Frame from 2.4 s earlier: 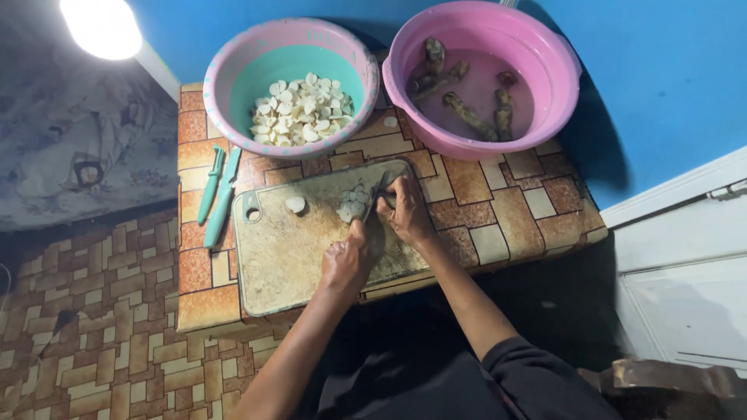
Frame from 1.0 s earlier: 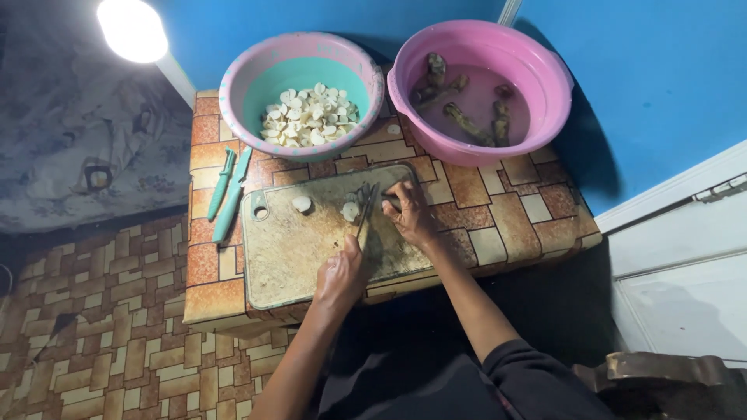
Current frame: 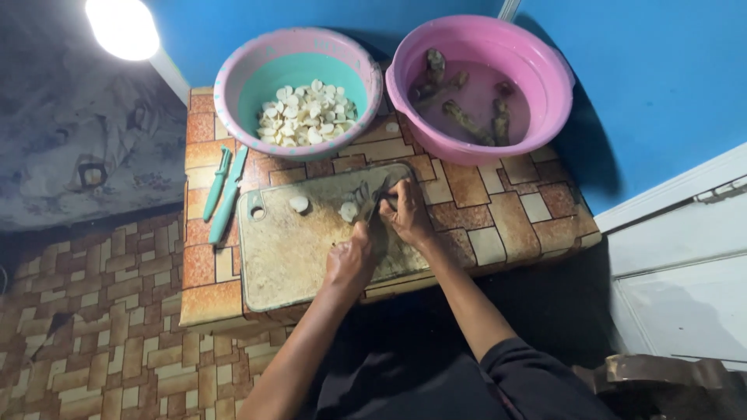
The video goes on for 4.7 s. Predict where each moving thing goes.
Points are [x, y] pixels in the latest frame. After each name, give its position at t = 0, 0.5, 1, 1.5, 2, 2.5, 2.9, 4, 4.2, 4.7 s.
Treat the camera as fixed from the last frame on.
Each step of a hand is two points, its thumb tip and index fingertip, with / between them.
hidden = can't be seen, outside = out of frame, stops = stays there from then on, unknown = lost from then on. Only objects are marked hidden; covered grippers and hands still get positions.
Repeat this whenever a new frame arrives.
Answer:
long metal knife: [373, 208] [370, 226] [376, 211] [369, 224] [375, 216] [368, 213] [373, 231] [373, 233] [374, 225] [382, 210]
left hand: [368, 249]/[365, 242] [362, 278]/[362, 268] [372, 255]/[371, 246] [358, 275]/[358, 264] [367, 265]/[362, 255] [364, 267]/[358, 250] [364, 281]/[363, 271] [361, 278]/[366, 272] [362, 274]/[365, 259] [381, 251]/[381, 244]

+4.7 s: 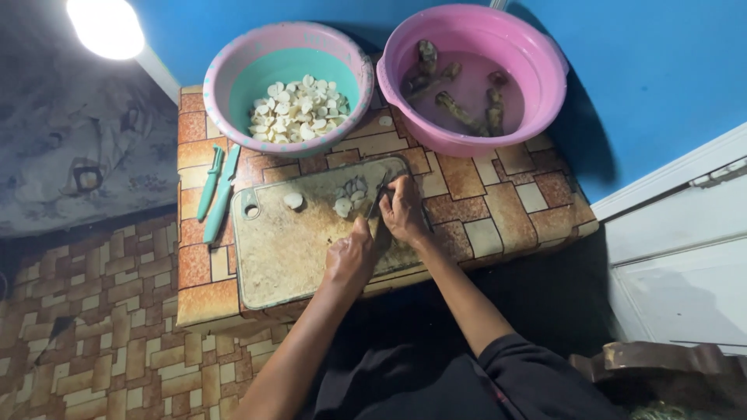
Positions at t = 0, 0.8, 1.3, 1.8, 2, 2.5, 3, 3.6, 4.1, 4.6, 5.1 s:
long metal knife: [375, 203] [370, 220] [375, 212] [372, 210] [363, 215] [370, 224] [375, 204] [371, 224] [375, 209] [380, 206] [360, 229]
left hand: [375, 244]/[375, 237] [361, 272]/[361, 261] [366, 258]/[366, 252] [364, 256]/[356, 243] [353, 265]/[350, 251] [359, 275]/[363, 268] [368, 249]/[363, 229] [355, 273]/[361, 263] [361, 253]/[358, 244] [373, 240]/[371, 237] [346, 281]/[350, 268]

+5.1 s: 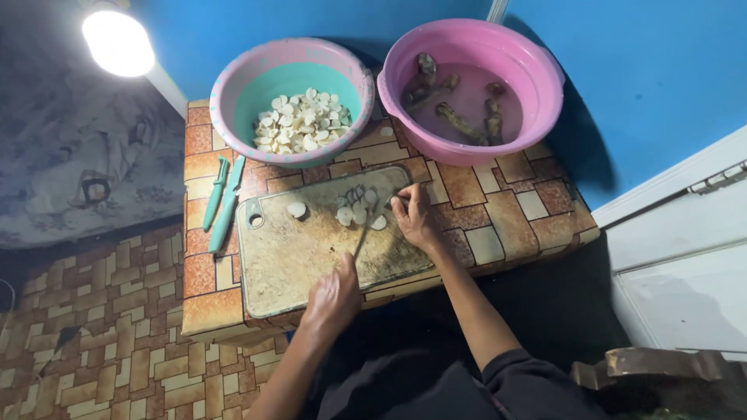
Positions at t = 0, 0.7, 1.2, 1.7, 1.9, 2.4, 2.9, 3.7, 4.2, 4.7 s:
long metal knife: [363, 237] [370, 239] [376, 220] [368, 220] [371, 234] [379, 224] [372, 215] [377, 227] [375, 217] [378, 239]
left hand: [349, 289]/[353, 276] [359, 293]/[362, 283] [364, 269]/[363, 261] [359, 269]/[352, 250] [362, 285]/[364, 272] [363, 272]/[368, 264] [375, 265]/[369, 252] [365, 275]/[364, 252] [369, 263]/[363, 253] [363, 283]/[368, 280]

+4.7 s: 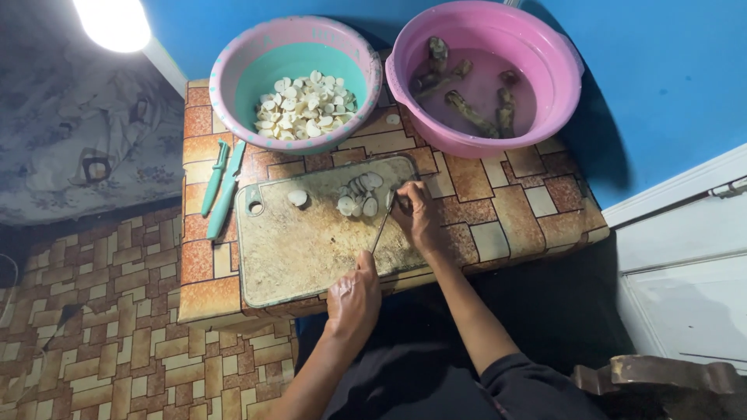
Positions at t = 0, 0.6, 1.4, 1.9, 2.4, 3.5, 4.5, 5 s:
long metal knife: [379, 232] [383, 216] [379, 214] [378, 230] [387, 205] [381, 219] [386, 221] [382, 211]
left hand: [361, 278]/[367, 274] [366, 261]/[372, 258] [363, 266]/[366, 256] [360, 275]/[367, 272] [374, 246]/[375, 241] [371, 267]/[369, 243] [377, 269]/[380, 263] [370, 256]/[368, 243]

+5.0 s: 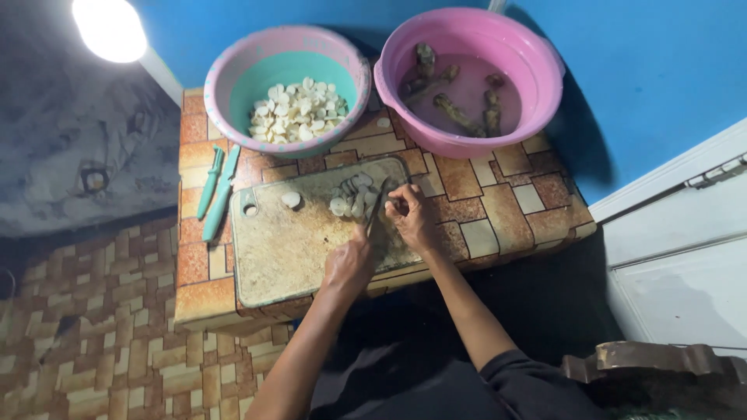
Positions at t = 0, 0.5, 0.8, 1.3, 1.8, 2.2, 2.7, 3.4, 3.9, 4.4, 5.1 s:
long metal knife: [373, 211] [376, 229] [379, 216] [373, 211] [376, 232] [378, 212] [375, 230] [382, 216] [387, 206] [377, 207] [382, 223]
left hand: [363, 255]/[361, 242] [363, 276]/[365, 276] [366, 263]/[364, 256] [364, 267]/[361, 252] [363, 282]/[365, 272] [370, 259]/[366, 238] [366, 280]/[368, 266] [374, 260]/[376, 254] [376, 250]/[376, 243] [365, 250]/[361, 241] [367, 270]/[370, 263]

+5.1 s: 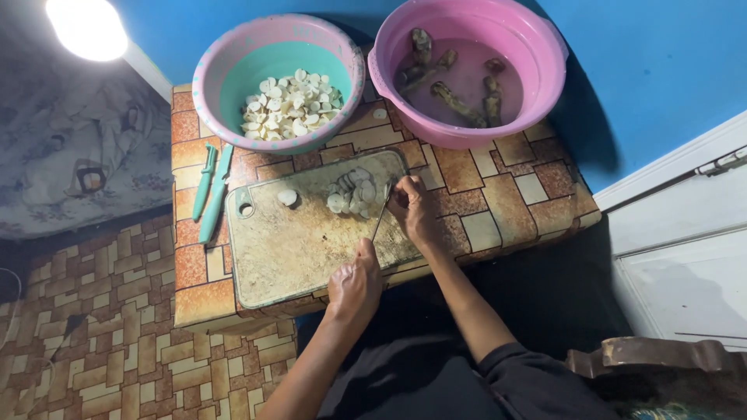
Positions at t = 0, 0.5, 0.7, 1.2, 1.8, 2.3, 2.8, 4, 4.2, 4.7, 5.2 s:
long metal knife: [379, 220] [376, 200] [371, 217] [377, 228] [381, 201] [358, 217] [354, 217] [294, 219] stops
handful of white root slices: [353, 194] [353, 194] [353, 194] [353, 194] [353, 194] [353, 194] [353, 194] [351, 173] [351, 141] [297, 97] [297, 97]
left hand: [365, 268]/[368, 261] [376, 250]/[372, 229] [360, 267]/[362, 254] [363, 275]/[366, 264] [375, 247]/[370, 243] [355, 270]/[358, 227] [348, 273]/[336, 229] [298, 264]/[299, 239] [298, 265]/[301, 240] stops
right hand: [390, 199]/[395, 195] [392, 193]/[397, 190] [390, 196]/[395, 190] [390, 199]/[395, 195] [387, 194]/[395, 189] [420, 167]/[411, 162] [408, 142]/[412, 134] [338, 178]/[342, 167] [340, 143]/[337, 141] [289, 99]/[297, 81] [335, 208]/[331, 190]

